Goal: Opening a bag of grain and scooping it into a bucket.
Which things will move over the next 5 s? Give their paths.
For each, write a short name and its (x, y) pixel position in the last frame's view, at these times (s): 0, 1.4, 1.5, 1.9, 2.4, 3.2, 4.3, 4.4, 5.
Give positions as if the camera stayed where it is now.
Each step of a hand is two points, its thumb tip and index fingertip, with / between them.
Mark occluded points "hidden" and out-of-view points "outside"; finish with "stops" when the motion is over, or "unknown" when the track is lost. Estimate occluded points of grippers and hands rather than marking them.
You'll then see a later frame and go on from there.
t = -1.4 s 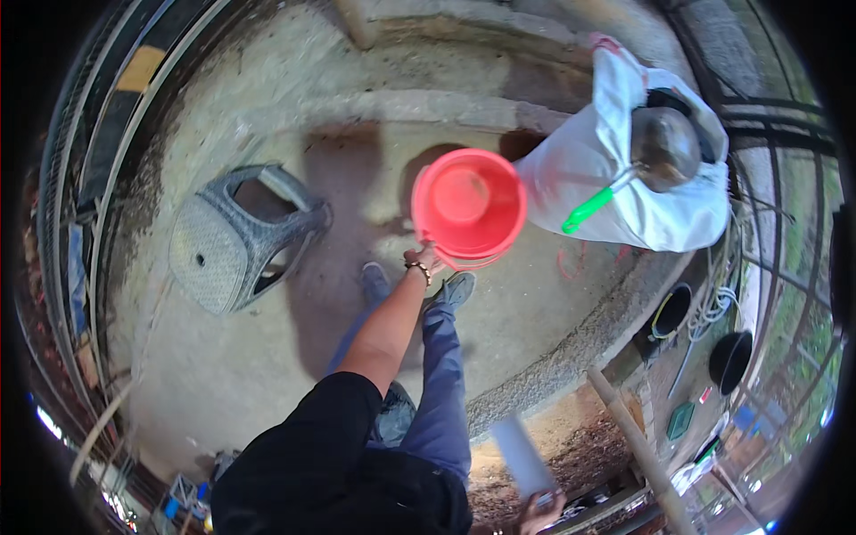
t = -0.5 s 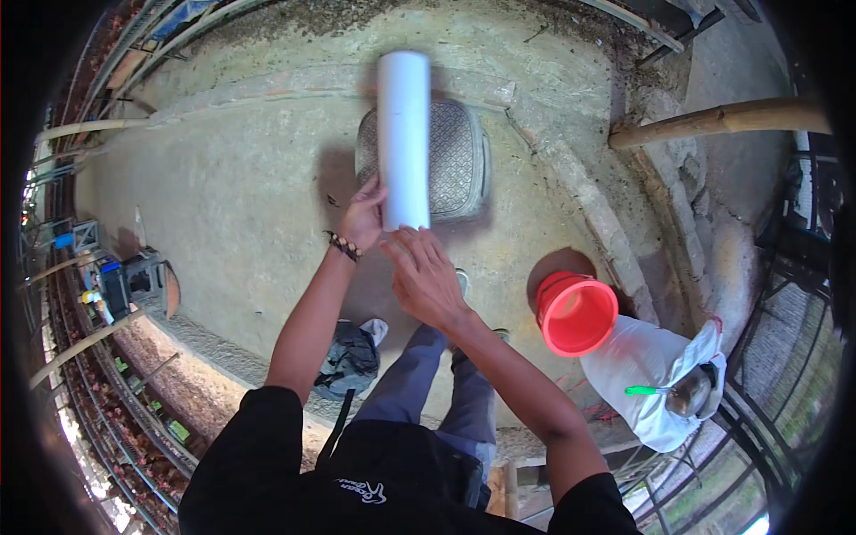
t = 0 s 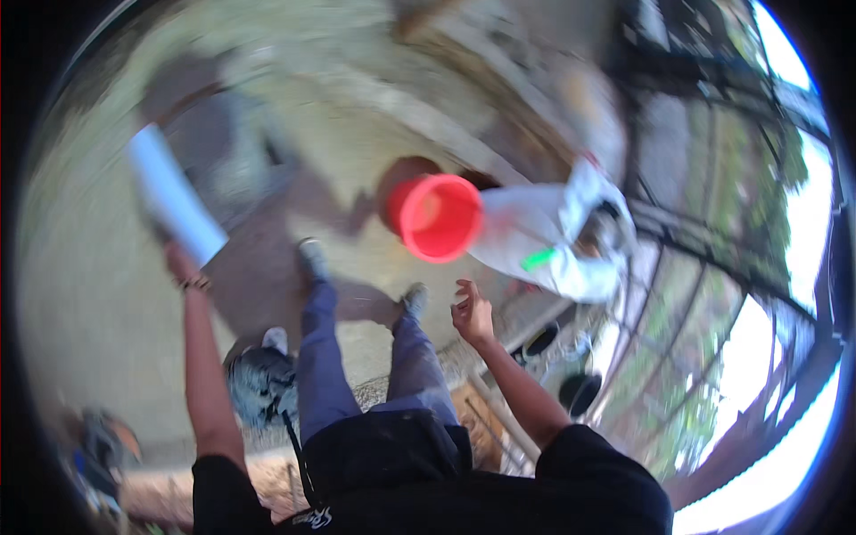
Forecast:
metal saucepan with green handle: (594, 237) (637, 272) (641, 264) (661, 271) (649, 219) (448, 220) (520, 206) stops
white woven sack: (551, 238) (571, 232) (566, 230) (554, 244) (561, 243) (560, 233) (547, 228) (544, 231) (551, 239)
left hand: (182, 236)/(191, 236) (614, 255)/(628, 236) (611, 255)/(629, 236) (587, 330)/(580, 317) (583, 272)/(573, 261) (582, 300)/(576, 294) (538, 246)/(526, 229) (522, 247)/(513, 237) (516, 241)/(510, 237)
right hand: (455, 305)/(459, 286) (614, 278)/(615, 278) (616, 271)/(616, 270) (644, 278)/(641, 285) (638, 252)/(627, 253) (471, 247)/(466, 239) (576, 219)/(574, 190) (569, 207)/(558, 183) (580, 320)/(577, 299)

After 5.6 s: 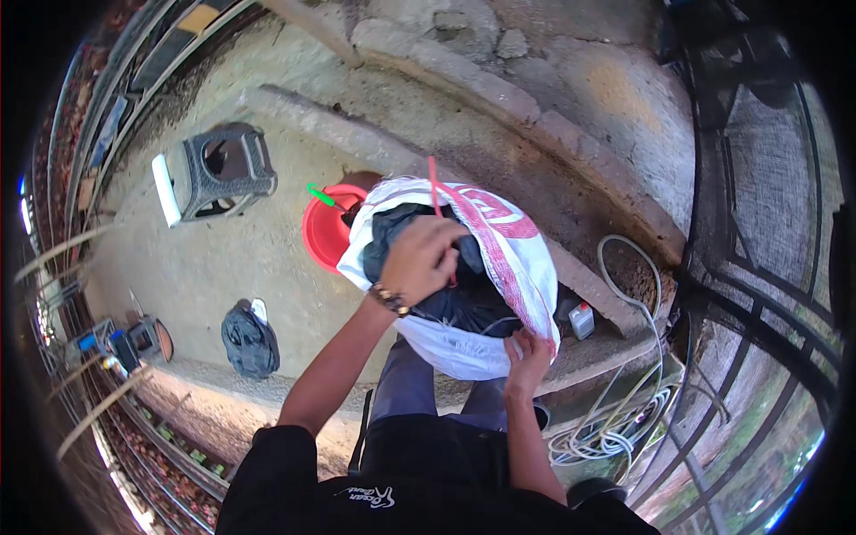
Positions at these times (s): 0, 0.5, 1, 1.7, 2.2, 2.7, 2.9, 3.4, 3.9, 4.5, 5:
white woven sack: (457, 278) (482, 274) (474, 272) (463, 279) (457, 286) (455, 276) (457, 278) (425, 286) (408, 280) (399, 274) (429, 276)
left hand: (447, 255)/(458, 232) (505, 207)/(503, 199) (515, 287)/(530, 264) (453, 381)/(459, 365) (481, 393)/(479, 385) (382, 337)/(395, 350) (392, 322)/(380, 318) (367, 297)/(362, 297) (392, 300)/(400, 296) (371, 274)/(361, 264) (375, 232)/(382, 236)
right hand: (547, 339)/(534, 331) (542, 277)/(556, 280) (540, 299)/(532, 313) (528, 229)/(513, 237) (537, 329)/(542, 324) (539, 306)/(534, 312) (597, 291)/(601, 284) (402, 264)/(403, 253) (360, 233)/(357, 222) (370, 223)/(371, 218) (403, 221)/(407, 216)

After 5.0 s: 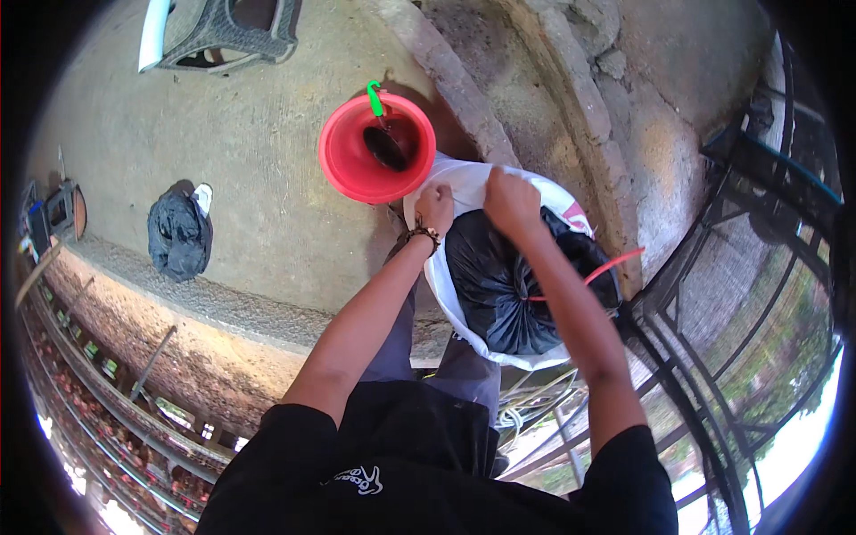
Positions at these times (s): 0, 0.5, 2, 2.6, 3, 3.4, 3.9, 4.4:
white woven sack: (498, 261) (504, 265) (476, 251) (491, 261) (495, 259) (460, 243) (472, 245) (488, 250)
black plastic bag of grain: (519, 284) (519, 284) (519, 284) (519, 284) (519, 284) (519, 284) (519, 284) (535, 272)
left hand: (451, 185)/(450, 189) (494, 171)/(479, 168) (579, 204)/(586, 196) (611, 265)/(610, 260) (502, 340)/(495, 343) (440, 325)/(433, 316) (430, 315)/(433, 312) (430, 287)/(430, 283)
right hand: (494, 192)/(498, 188) (547, 209)/(553, 197) (576, 259)/(574, 258) (546, 298)/(546, 295) (554, 305)/(561, 303) (487, 347)/(490, 341) (515, 328)/(499, 316) (554, 279)/(552, 277)

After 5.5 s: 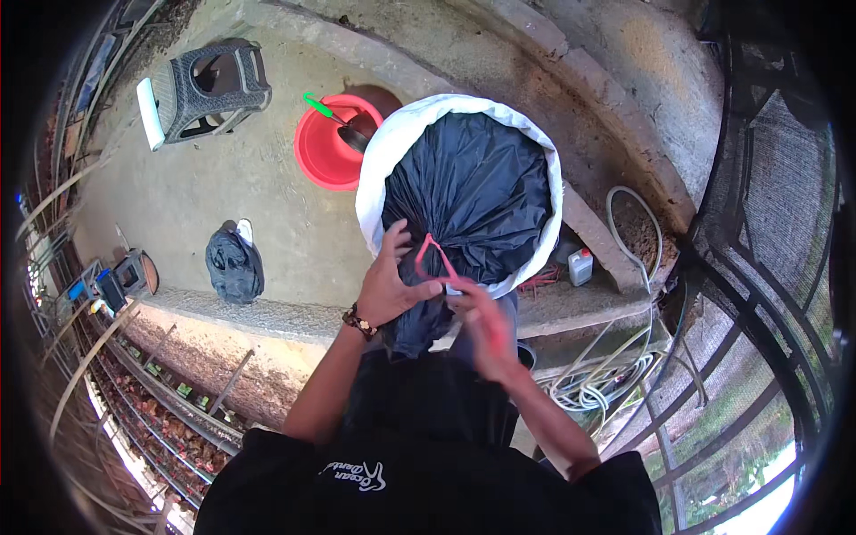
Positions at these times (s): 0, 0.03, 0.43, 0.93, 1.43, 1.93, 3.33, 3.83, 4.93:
black plastic bag of grain: (461, 211) (461, 210) (461, 212) (463, 207) (472, 206) (476, 198) (444, 195) (430, 189) (435, 198)
red plastic string: (445, 267) (468, 273) (430, 232) (429, 235) (446, 233) (487, 227) (460, 207) (464, 220) (494, 263)
left hand: (439, 281)/(404, 222) (440, 287)/(401, 224) (447, 279)/(430, 241) (433, 252)/(429, 238) (446, 246)/(435, 238) (450, 235)/(444, 224) (423, 223)/(424, 222) (411, 214)/(410, 214) (420, 211)/(420, 212)
right hand: (469, 312)/(458, 305) (495, 300)/(474, 302) (470, 258)/(475, 266) (452, 274)/(455, 280) (464, 295)/(460, 306) (443, 234)/(450, 232) (450, 224)/(444, 227) (433, 236)/(454, 247) (493, 263)/(487, 288)

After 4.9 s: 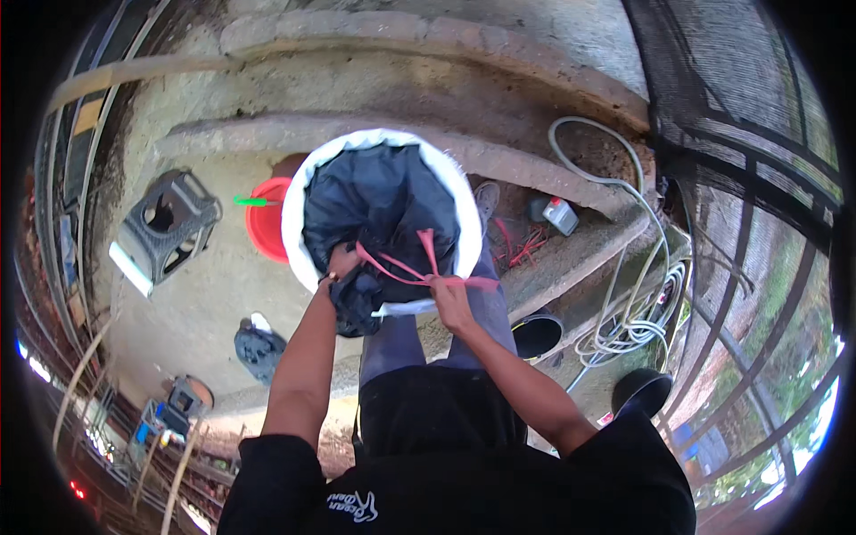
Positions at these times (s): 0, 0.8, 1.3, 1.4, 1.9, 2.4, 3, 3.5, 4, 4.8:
black plastic bag of grain: (377, 230) (385, 232) (363, 256) (353, 269) (366, 275) (373, 270) (330, 334) (340, 323) (390, 300) (378, 263)
red plastic string: (421, 274) (555, 295) hidden hidden hidden hidden hidden hidden hidden hidden
left hand: (364, 250)/(367, 249) (371, 274)/(375, 266) (334, 343)/(330, 312) (349, 347)/(344, 321) (321, 409)/(315, 404) (369, 316)/(339, 267) (165, 312)/(166, 305) (333, 410)/(330, 376) (365, 434)/(360, 415) (349, 279)/(342, 268)
right hand: (428, 273)/(435, 297) (537, 327)/(536, 325) (381, 344)/(398, 280) (352, 329)/(369, 273) (483, 159)/(491, 159) (386, 303)/(539, 207) (630, 320)/(633, 287) (414, 369)/(420, 324) (486, 336)/(478, 288) (337, 146)/(331, 105)

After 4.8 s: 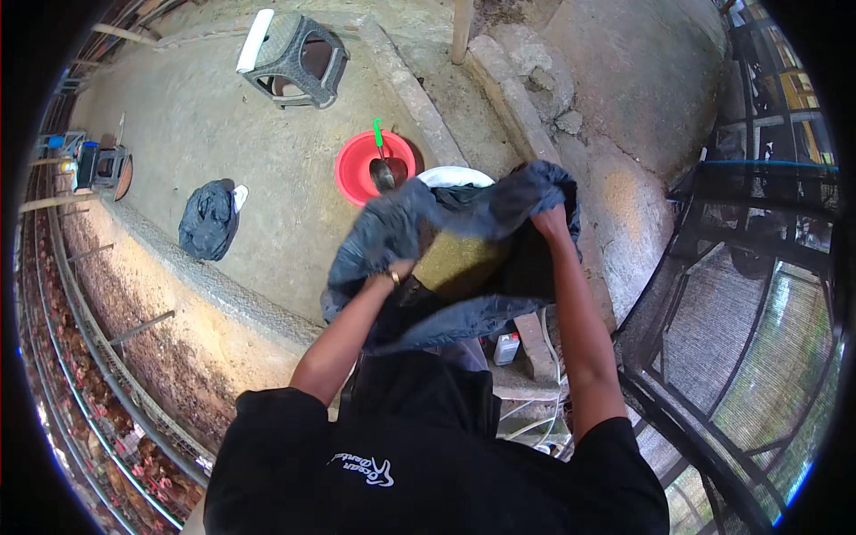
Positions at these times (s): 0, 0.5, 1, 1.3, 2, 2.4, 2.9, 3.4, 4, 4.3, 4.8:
black plastic bag of grain: (455, 257) (448, 242) (457, 255) (453, 260) (454, 254) (447, 254) (448, 249) (448, 233) (441, 249) (439, 245) (447, 241)
left hand: (422, 246)/(413, 237) (371, 201)/(381, 216) (411, 340)/(390, 295) (430, 360)/(425, 350) (333, 245)/(333, 245) (454, 166)/(443, 165) (472, 172)/(471, 168) (413, 117)/(405, 113) (425, 153)/(430, 148) (390, 161)/(389, 161) (374, 206)/(380, 210)
right hand: (523, 193)/(534, 174) (528, 221)/(542, 234) (533, 330)/(547, 278) (528, 320)/(537, 296) (557, 306)/(536, 303) (496, 322)/(488, 319) (481, 342)/(471, 338) (513, 308)/(510, 310) (462, 342)/(459, 343) (482, 324)/(478, 326) (520, 244)/(516, 247)

